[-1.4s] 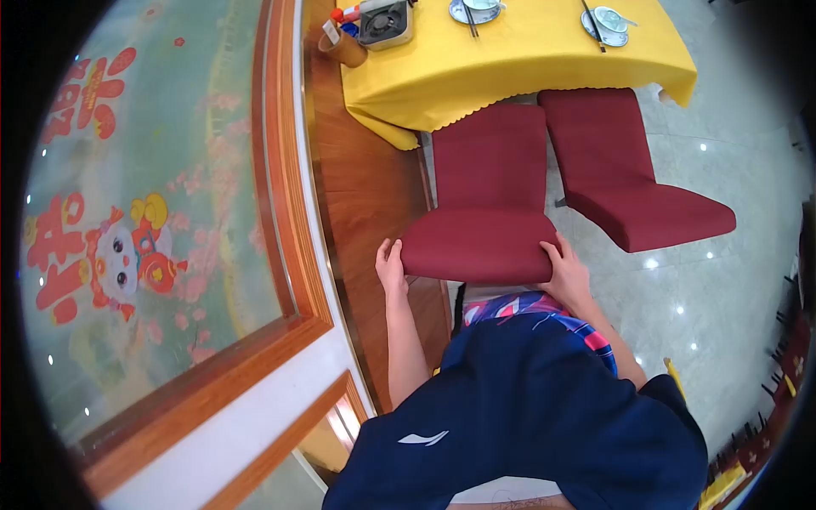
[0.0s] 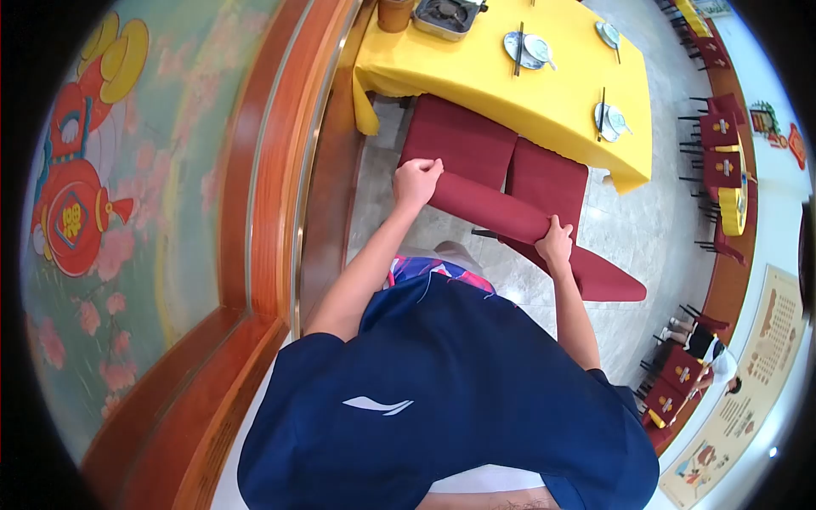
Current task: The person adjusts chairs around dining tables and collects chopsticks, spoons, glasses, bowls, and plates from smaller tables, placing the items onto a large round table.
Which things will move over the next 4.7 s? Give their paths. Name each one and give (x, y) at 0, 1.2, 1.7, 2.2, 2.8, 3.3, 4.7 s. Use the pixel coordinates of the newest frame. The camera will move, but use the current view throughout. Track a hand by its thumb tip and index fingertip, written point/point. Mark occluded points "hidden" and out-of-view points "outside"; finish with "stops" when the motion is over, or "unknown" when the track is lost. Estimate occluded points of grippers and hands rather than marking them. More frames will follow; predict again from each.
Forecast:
maroon covered chair: (478, 194) (488, 151) (508, 151) (480, 139) stops
maroon covered chair: (574, 249) (570, 253) (586, 242) (611, 228) (606, 183) (612, 171) (628, 168)
left hand: (438, 162)/(434, 164) (486, 121)/(472, 118) (533, 135)/(516, 135) (630, 267)/(639, 246) (606, 185)/(601, 162) (616, 160)/(614, 150) (656, 139)/(646, 130)
right hand: (547, 239)/(552, 218) (641, 281)/(643, 288) (648, 265)/(651, 270) (654, 248)/(657, 257) (656, 202)/(659, 212) (652, 193)/(643, 187) (687, 173)/(683, 172)

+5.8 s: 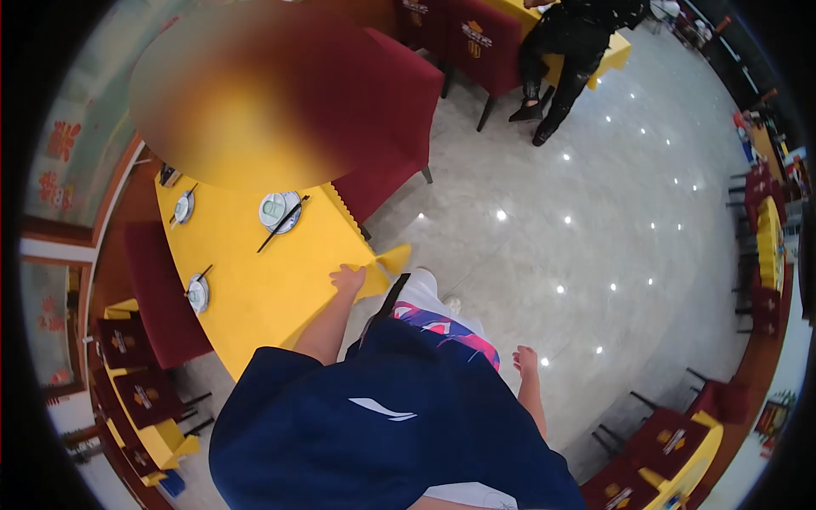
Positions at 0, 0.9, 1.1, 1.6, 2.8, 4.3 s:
maroon covered chair: (389, 121) (389, 121) (390, 95) (398, 97) (346, 124) (339, 104)
left hand: (362, 269)/(336, 269) (371, 223)/(343, 249) (367, 219)/(343, 246) (402, 92)/(421, 102) (359, 97)/(353, 117) (334, 61)/(315, 71)
right hand: (517, 346)/(516, 346) (434, 53)/(439, 61) (391, 52)/(397, 48) (368, 46)/(370, 49) (365, 11)/(369, 23) (316, 17)/(314, 18)

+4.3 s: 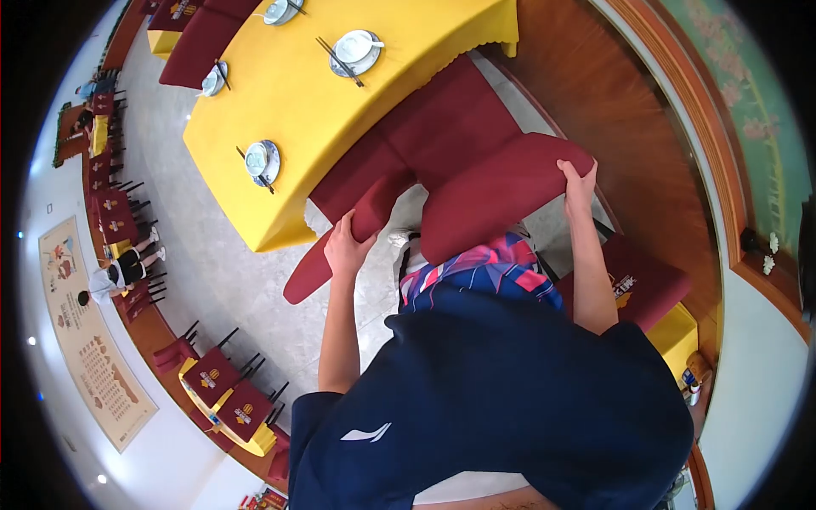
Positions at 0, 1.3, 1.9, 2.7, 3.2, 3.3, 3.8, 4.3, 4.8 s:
maroon covered chair: (351, 223) (344, 219) (323, 208) (313, 210) (315, 211) stops
maroon covered chair: (491, 178) (477, 145) (426, 111) (407, 110) stops
left hand: (375, 234)/(353, 211) (308, 245)/(316, 241) (285, 224)/(290, 226) (282, 228)/(285, 226) (280, 227)/(281, 223) (282, 227)/(282, 223) (284, 222)/(283, 217) stops
right hand: (562, 161)/(578, 151) (497, 133)/(517, 132) (432, 82)/(461, 92) (434, 105)/(440, 117) (332, 121)/(338, 131) (343, 86)/(348, 96) (363, 87)/(369, 91) (352, 71)/(361, 79) (349, 69)/(357, 79)

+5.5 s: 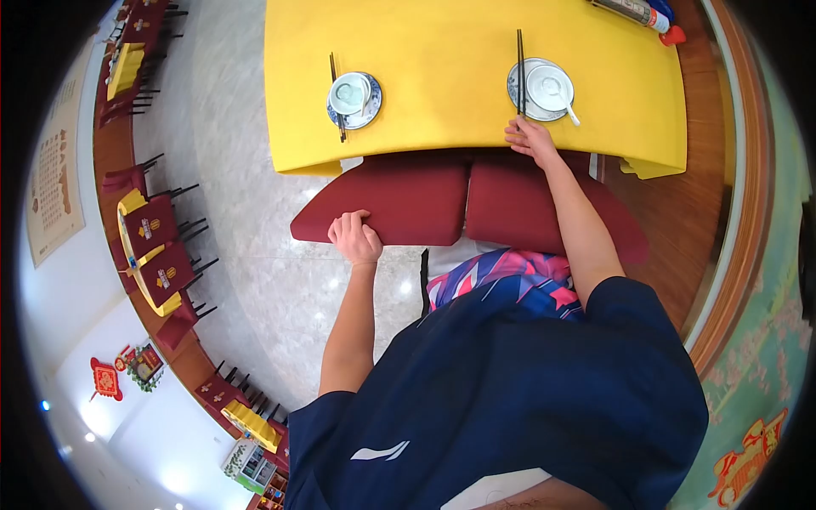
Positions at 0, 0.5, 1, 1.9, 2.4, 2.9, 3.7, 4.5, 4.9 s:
pair of black chopsticks: (520, 76) (473, 91) (273, 269) (251, 288) (225, 247) (218, 193) (183, 180) (159, 114) (166, 85)
pair of black chopsticks: (337, 97) (337, 97) (337, 97) (337, 97) (338, 96) (282, 117) (180, 179) hidden hidden
left hand: (366, 224)/(366, 214) (363, 231)/(363, 223) (273, 273)/(282, 249) (243, 278)/(253, 261) (220, 232)/(227, 221) (215, 181)/(228, 174) (172, 174)/(182, 163) (155, 105)/(167, 97) (164, 78)/(174, 73)
right hand: (518, 117)/(512, 124) (492, 134)/(490, 150) (314, 295)/(328, 302) (342, 139)/(354, 142) (345, 125)/(349, 133) (289, 155)/(284, 159) (191, 193)/(195, 194) (165, 127)/(166, 135) (161, 109)/(164, 113)

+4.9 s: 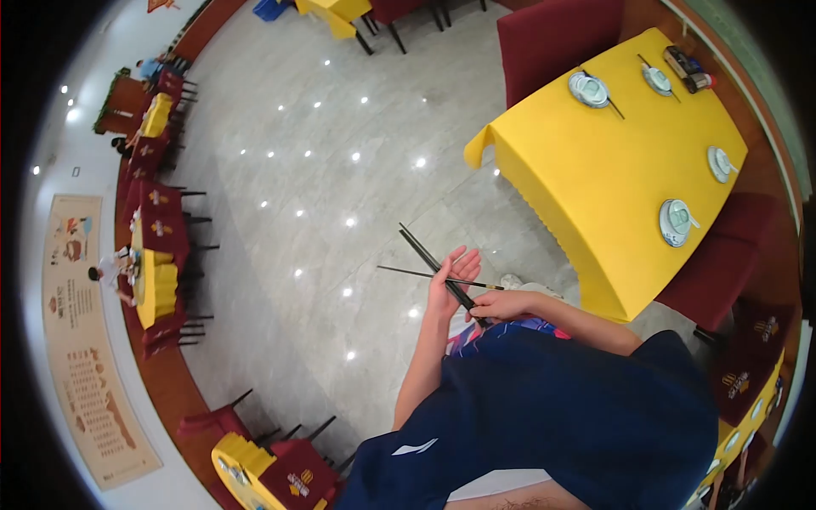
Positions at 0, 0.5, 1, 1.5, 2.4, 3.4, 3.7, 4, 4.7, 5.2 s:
pair of black chopsticks: (440, 273) (358, 238) (394, 170) (429, 116) (453, 50) outside outside outside outside outside
pair of black chopsticks: (602, 93) (602, 93) (602, 93) (602, 93) (602, 93) (602, 93) (602, 93) (600, 94) (591, 10) outside
left hand: (445, 258)/(462, 246) (351, 221)/(367, 210) (405, 162)/(423, 166) (438, 106)/(454, 113) (459, 46)/(470, 61) outside/(475, 1) outside outside outside outside
right hand: (472, 314)/(468, 322) (394, 266)/(390, 263) (400, 212)/(399, 232) (444, 147)/(438, 164) (440, 77)/(433, 91) (545, 60)/(539, 53) (569, 62)/(565, 66) (581, 67)/(576, 67) (559, 2)/(552, 4) outside

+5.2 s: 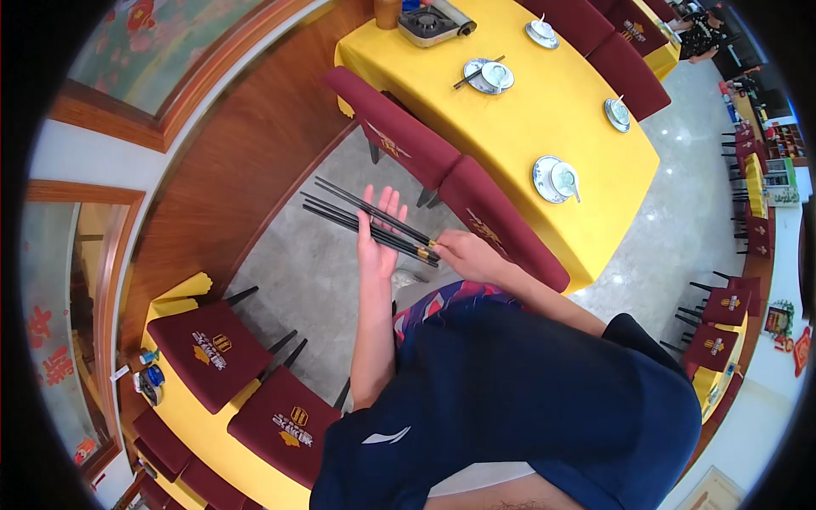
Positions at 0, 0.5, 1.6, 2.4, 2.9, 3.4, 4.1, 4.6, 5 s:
pair of black chopsticks: (370, 232) (342, 176) (330, 43) (436, 89) (490, 288) (537, 387) (601, 440) (597, 485) (603, 482)
pair of black chopsticks: (376, 213) (346, 173) hidden hidden hidden hidden hidden hidden hidden
pair of black chopsticks: (479, 71) (479, 71) (448, 57) (451, 90) hidden hidden hidden hidden hidden
left hand: (359, 211)/(371, 188) (346, 160)/(360, 154) (338, 34)/(353, 36) (454, 83)/(468, 106) (502, 305)/(503, 317) (536, 399)/(528, 401) (607, 444)/(602, 445) (601, 487)/(595, 488) (605, 480)/(601, 480)
right hand: (439, 249)/(443, 251) (431, 137)/(428, 152) (441, 80)/(434, 86) (398, 138)/(386, 141) (440, 318)/(441, 305) (512, 386)/(506, 374) (587, 446)/(587, 434) (584, 489)/(583, 481) (592, 486)/(584, 489)

